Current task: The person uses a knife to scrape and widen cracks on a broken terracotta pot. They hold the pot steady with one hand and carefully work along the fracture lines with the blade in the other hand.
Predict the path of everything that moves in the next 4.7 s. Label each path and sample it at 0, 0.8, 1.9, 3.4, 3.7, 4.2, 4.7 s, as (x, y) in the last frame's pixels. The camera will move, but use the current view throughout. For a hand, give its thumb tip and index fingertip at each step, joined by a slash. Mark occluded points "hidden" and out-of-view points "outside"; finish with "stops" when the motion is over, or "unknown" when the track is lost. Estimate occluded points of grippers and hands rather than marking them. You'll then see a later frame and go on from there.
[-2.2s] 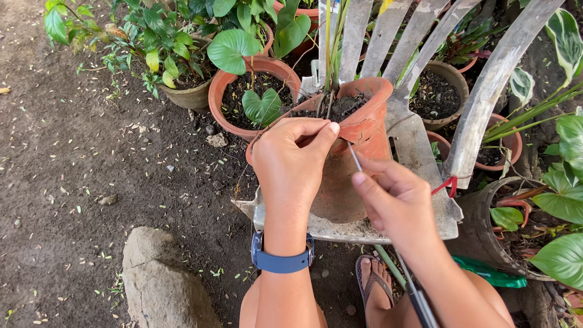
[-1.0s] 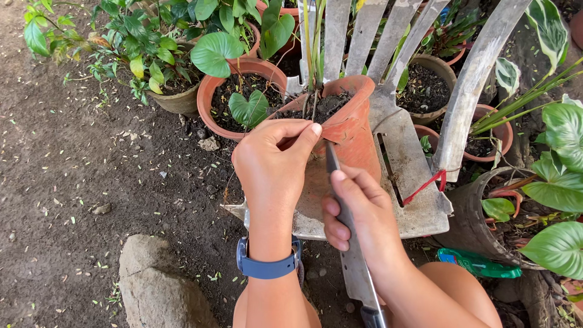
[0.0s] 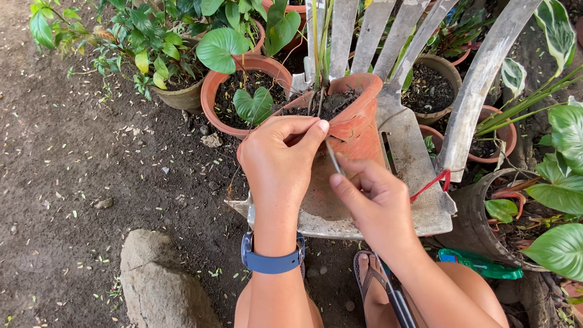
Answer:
right hand: (336, 179)/(336, 168) (327, 183)/(325, 168) (330, 182)/(331, 167) (338, 178)/(331, 171) (333, 179)/(327, 167) (322, 183)/(322, 167) (319, 185)/(320, 168)

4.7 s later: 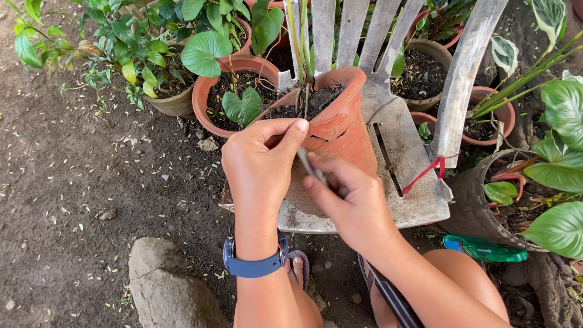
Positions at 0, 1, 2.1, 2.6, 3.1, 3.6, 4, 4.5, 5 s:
kitchen knife with black handle: (356, 241) (361, 236) (307, 241) (307, 238) (309, 238) (309, 252) (307, 239) (326, 235) (329, 241)
cracked terracotta-colored pot with plant: (313, 140) (319, 137) (328, 139) (329, 138) (328, 139) (327, 137) (330, 138) (328, 137) (306, 140)
left hand: (301, 124)/(297, 121) (296, 135)/(295, 117) (296, 131)/(294, 116) (295, 131)/(293, 117) (293, 131)/(289, 118) (292, 130)/(288, 117) (292, 132)/(289, 116) (289, 132)/(284, 116) (280, 138)/(275, 119)
right hand: (308, 183)/(310, 165) (316, 177)/(322, 153) (302, 167)/(297, 164) (303, 163)/(299, 162) (291, 165)/(287, 164) (283, 171)/(280, 161) (293, 166)/(291, 157) (296, 164)/(291, 157) (307, 168)/(298, 165)

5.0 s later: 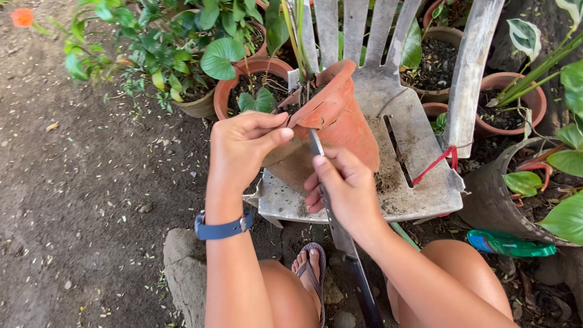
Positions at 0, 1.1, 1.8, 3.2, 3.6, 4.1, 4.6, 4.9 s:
kitchen knife with black handle: (342, 230) (334, 233) (345, 235) (351, 235) (337, 245) (339, 243) (339, 233) (348, 238)
left hand: (291, 129)/(287, 111) (294, 123)/(293, 120) (296, 124)/(293, 113) (293, 122)/(292, 119) (293, 124)/(292, 120) (293, 123)/(292, 118) (290, 124)/(289, 118) (295, 134)/(285, 123)
right hand: (319, 158)/(311, 156) (309, 177)/(306, 146) (306, 173)/(313, 174) (307, 159)/(304, 168) (297, 162)/(296, 176) (297, 163)/(296, 171) (302, 163)/(301, 166) (298, 174)/(301, 168)

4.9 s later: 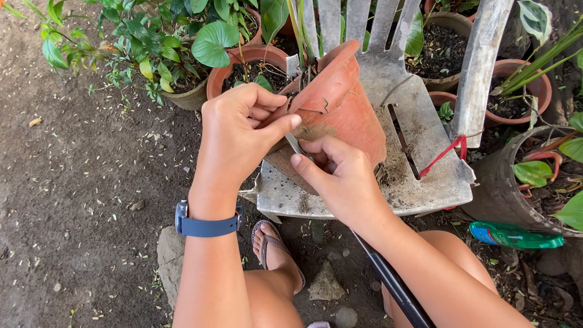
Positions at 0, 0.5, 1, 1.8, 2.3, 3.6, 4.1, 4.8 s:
kitchen knife with black handle: (350, 228) (352, 224) (353, 224) (353, 224) (352, 217) (356, 215) (349, 214) (355, 220)
left hand: (293, 118)/(282, 106) (289, 103)/(285, 101) stops
right hand: (297, 161)/(299, 156) (302, 157)/(303, 149) (299, 155)/(299, 148) (296, 157)/(296, 149) (305, 148)/(303, 143) (310, 145)/(309, 142) (311, 142)/(308, 138) (301, 149)/(298, 150)

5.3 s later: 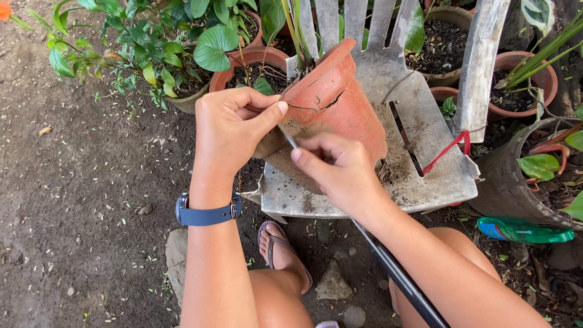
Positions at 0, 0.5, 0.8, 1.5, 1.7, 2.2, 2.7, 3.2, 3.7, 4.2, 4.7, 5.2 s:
kitchen knife with black handle: (356, 223) (359, 221) (359, 223) (353, 218) (352, 212) (331, 227) (326, 224) (337, 225) (359, 231) (377, 256) (348, 250) (342, 258)
cracked terracotta-colored pot with plant: (316, 116) (318, 115) (317, 116) (317, 116) (318, 116) (318, 116) (318, 117) (319, 117) (315, 120) (301, 119) (302, 137) (298, 135)
left hand: (285, 104)/(280, 99) (283, 106)/(279, 102) (283, 105)/(279, 101) (283, 105)/(278, 102) (282, 106)/(278, 103) (284, 106)/(280, 102) (284, 108)/(282, 105) (286, 110)/(281, 105) (288, 115)/(282, 102) (266, 115)/(272, 89) (276, 135)/(284, 106) (279, 133)/(288, 103)
right hand: (296, 155)/(294, 150) (302, 149)/(300, 147) (299, 151)/(296, 151) (300, 144)/(296, 143) (304, 142)/(301, 139) (306, 151)/(302, 151) (311, 149)/(306, 151) (314, 147)/(309, 153) (331, 147)/(319, 159) (347, 172)/(329, 176) (322, 165)/(306, 175) (323, 176)/(305, 180)

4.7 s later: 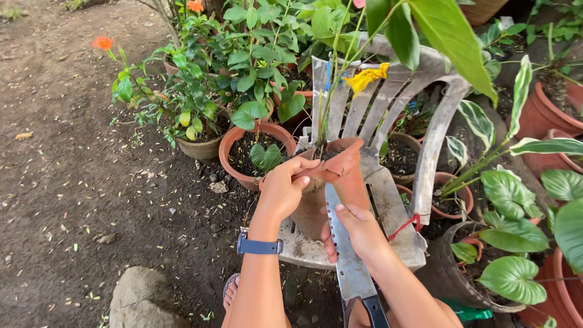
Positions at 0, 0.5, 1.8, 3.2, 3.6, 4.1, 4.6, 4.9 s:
kitchen knife with black handle: (353, 269) (352, 272) (340, 266) (341, 267) (356, 267) (361, 264) (370, 264) (376, 262)
cracked terracotta-colored pot with plant: (325, 185) (329, 182) (330, 177) stops
left hand: (306, 181)/(315, 162) (316, 179)/(325, 161) stops
right hand: (338, 205)/(323, 212) (343, 212)/(325, 214) (333, 203)/(319, 207) (331, 204)/(322, 210) (336, 209)/(329, 213) (337, 207)/(338, 206) (338, 211)/(343, 214) (341, 207)/(351, 214)

